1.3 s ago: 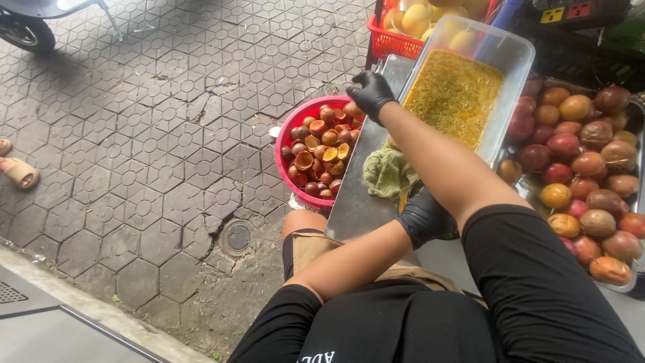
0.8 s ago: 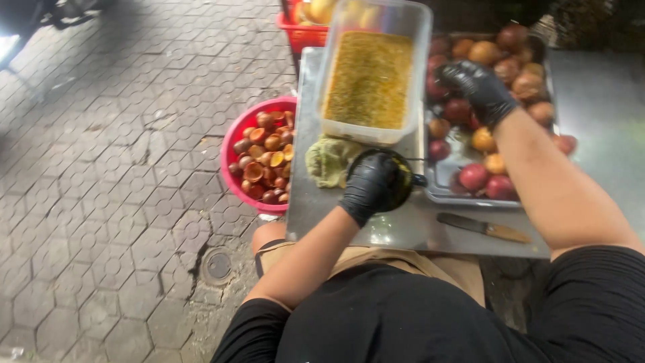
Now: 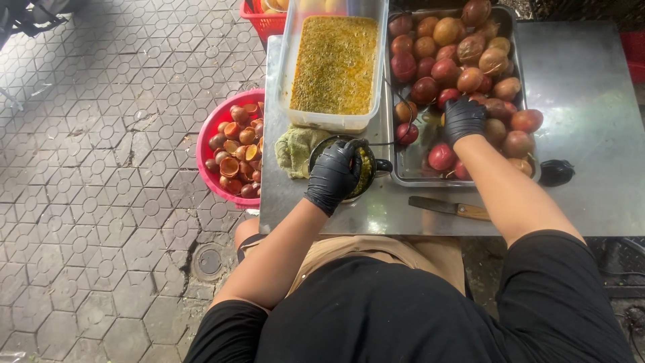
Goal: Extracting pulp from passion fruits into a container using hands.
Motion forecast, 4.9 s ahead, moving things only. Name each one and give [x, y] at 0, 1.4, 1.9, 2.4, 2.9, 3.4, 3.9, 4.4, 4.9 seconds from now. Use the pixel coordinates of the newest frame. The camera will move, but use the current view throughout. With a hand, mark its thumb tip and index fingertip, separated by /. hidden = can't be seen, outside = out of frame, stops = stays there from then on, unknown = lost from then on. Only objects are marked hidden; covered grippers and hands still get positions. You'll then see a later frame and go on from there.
yellow-orange passion fruit: [443, 119] [393, 143] [350, 153] [339, 155] [316, 146] [314, 149] [337, 150] [334, 152] [314, 150]
yellow-orange passion fruit half: hidden hidden hidden [366, 141] [344, 155] hidden hidden hidden hidden
left hand: [359, 159]/[361, 147] [240, 118]/[252, 117] [342, 142]/[350, 134] [329, 137]/[346, 145] [304, 138]/[321, 131] [293, 148]/[310, 133] [320, 149]/[321, 128] [322, 151]/[321, 132] [296, 148]/[309, 136]
right hand: [448, 115]/[452, 107] [414, 124]/[400, 114] [346, 155]/[346, 133] [358, 152]/[355, 133] [345, 158]/[341, 139] [324, 181]/[332, 172] [326, 175]/[335, 162] [330, 166]/[342, 157] [315, 164]/[327, 158]

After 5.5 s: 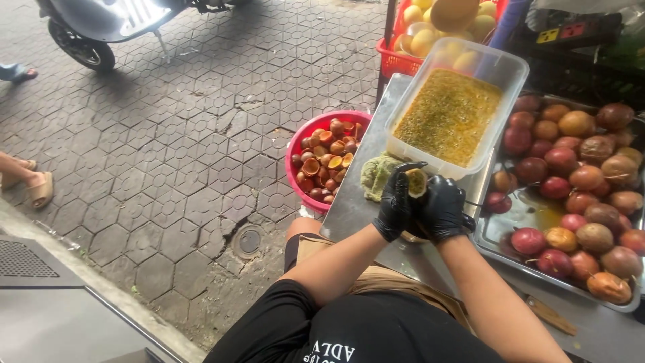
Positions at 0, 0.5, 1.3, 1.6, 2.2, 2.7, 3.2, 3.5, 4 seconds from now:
yellow-orange passion fruit: [414, 183] [415, 181] [406, 171] hidden hidden hidden hidden hidden hidden
yellow-orange passion fruit half: hidden hidden [432, 184] [467, 161] [340, 118] hidden hidden hidden hidden
red passion fruit: [497, 203] [497, 203] [497, 203] [497, 203] [497, 203] [497, 203] [497, 203] [487, 194] [536, 194]
left hand: [405, 175]/[419, 166] [401, 174]/[416, 166] [411, 172]/[417, 158] [441, 208]/[441, 195] [449, 207]/[451, 206] [449, 216]/[449, 204] [434, 203]/[432, 196] [434, 201]/[431, 198] [435, 210]/[435, 200]
right hand: [407, 190]/[422, 192] [408, 187]/[420, 188] [435, 175]/[437, 173] [444, 174]/[452, 154] [332, 122]/[345, 122] [466, 111]/[455, 110] [511, 203]/[505, 177] [479, 200]/[496, 182] [524, 201]/[547, 188]

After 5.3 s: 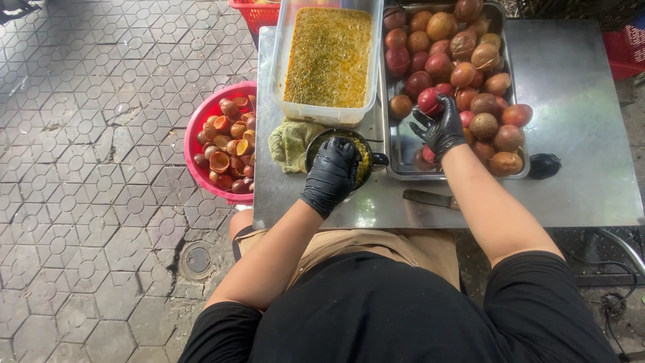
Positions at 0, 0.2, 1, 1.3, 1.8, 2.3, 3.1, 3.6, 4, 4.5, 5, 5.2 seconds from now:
red passion fruit: [429, 101] [428, 104] [429, 102] [343, 131] [335, 133] [334, 133] [312, 153] [304, 134] stops
red passion fruit half: hidden hidden hidden hidden hidden [354, 118] [372, 119] hidden hidden hidden hidden hidden
left hand: [357, 158]/[352, 154] [356, 158]/[354, 148] [206, 133]/[222, 132] [321, 127]/[324, 103] [324, 119]/[336, 113] [326, 121]/[332, 112] [326, 143]/[328, 129] [292, 132]/[304, 122] [295, 135]/[306, 124] [293, 134]/[306, 124] [296, 134]/[307, 123] [299, 134]/[308, 123]
right hand: [441, 95]/[430, 97] [439, 97]/[430, 99] [447, 90]/[435, 93] [349, 140]/[355, 113] [357, 122]/[350, 114] [360, 115]/[351, 101] [378, 100]/[358, 118] [324, 166]/[325, 156] [321, 168]/[323, 161] [318, 162]/[322, 155] stops

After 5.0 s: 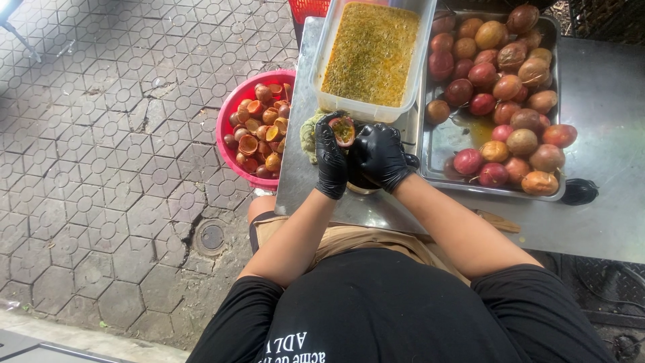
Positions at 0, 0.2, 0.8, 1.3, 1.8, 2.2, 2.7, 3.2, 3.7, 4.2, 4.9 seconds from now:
red passion fruit half: hidden hidden hidden [382, 130] [420, 120] [411, 124] [418, 128] [419, 130] [420, 131] [419, 131] [426, 129]
left hand: [328, 127]/[339, 118] [330, 127]/[340, 118] [327, 127]/[340, 118] [341, 119]/[345, 107] [395, 159]/[386, 143] [392, 152]/[389, 149] [392, 157]/[386, 152] [398, 155]/[392, 150] [399, 163]/[391, 156] [399, 160]/[390, 154] [387, 150]/[381, 149]
right hand: [346, 155]/[352, 148] [346, 156]/[353, 146] [345, 152]/[355, 149] [387, 123]/[382, 118] [401, 125]/[407, 108] [393, 132]/[397, 114] [401, 136]/[405, 117] [403, 137]/[406, 119] [403, 139]/[406, 120] [402, 136]/[406, 121] [412, 134]/[414, 118]

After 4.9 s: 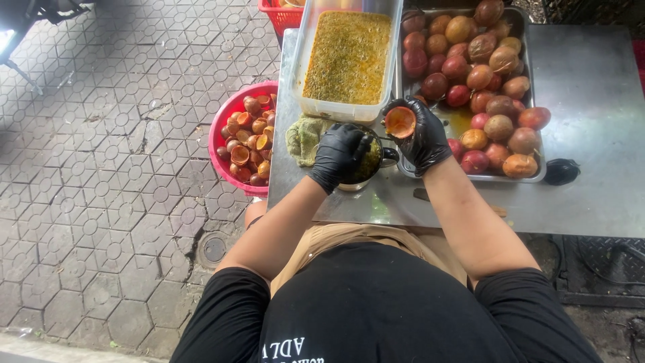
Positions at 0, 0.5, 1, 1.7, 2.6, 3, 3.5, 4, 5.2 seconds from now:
red passion fruit: hidden [312, 125] [309, 125] [335, 125] hidden hidden [315, 118] [322, 119] [312, 113]
red passion fruit half: [400, 122] hidden hidden [378, 119] [396, 116] [395, 118] [357, 121] [346, 133] [372, 116]
left hand: [368, 146]/[362, 147] [283, 112]/[301, 107] [277, 112]/[299, 107] [329, 127]/[333, 107] [369, 163]/[367, 141] [366, 164]/[366, 140] [292, 108]/[308, 97] [289, 108]/[317, 95] [306, 106]/[305, 91]
right hand: [387, 128]/[387, 113] [338, 145]/[334, 139] [340, 154]/[341, 144] [386, 115]/[382, 109] [404, 109]/[400, 102] [403, 111]/[399, 103] [366, 115]/[363, 99] [335, 137]/[330, 120] [362, 129]/[362, 120]

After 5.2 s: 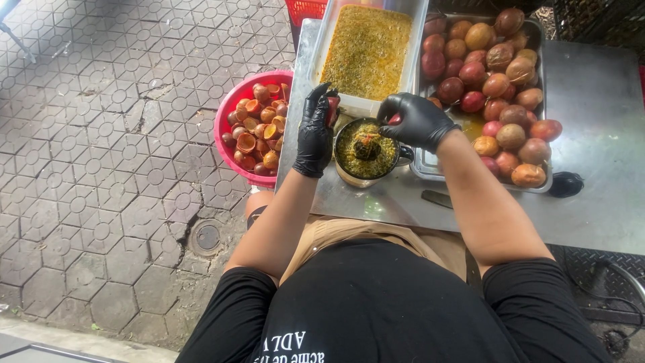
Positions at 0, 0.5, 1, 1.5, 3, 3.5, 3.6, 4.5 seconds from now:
red passion fruit: [332, 109] [334, 116] [258, 128] [267, 131] [267, 131] hidden hidden hidden
red passion fruit half: [393, 118] [352, 111] hidden hidden hidden hidden hidden hidden
brownish-orange passion fruit: [434, 103] [434, 103] [434, 103] [434, 103] [384, 121] [381, 119] [382, 116] [367, 107]
left hand: [325, 101]/[325, 86] [297, 105]/[325, 93] [233, 122]/[262, 114] [224, 123]/[238, 115] [385, 141]/[381, 106] [374, 133]/[373, 108] [371, 125]/[373, 109] [354, 107]/[365, 98]
right hand: [381, 130]/[382, 122] [356, 107]/[347, 96] [404, 107]/[392, 97] [483, 120]/[479, 112] [402, 114]/[398, 101] [413, 113]/[402, 104] [421, 110]/[406, 101] [389, 102]/[386, 99]

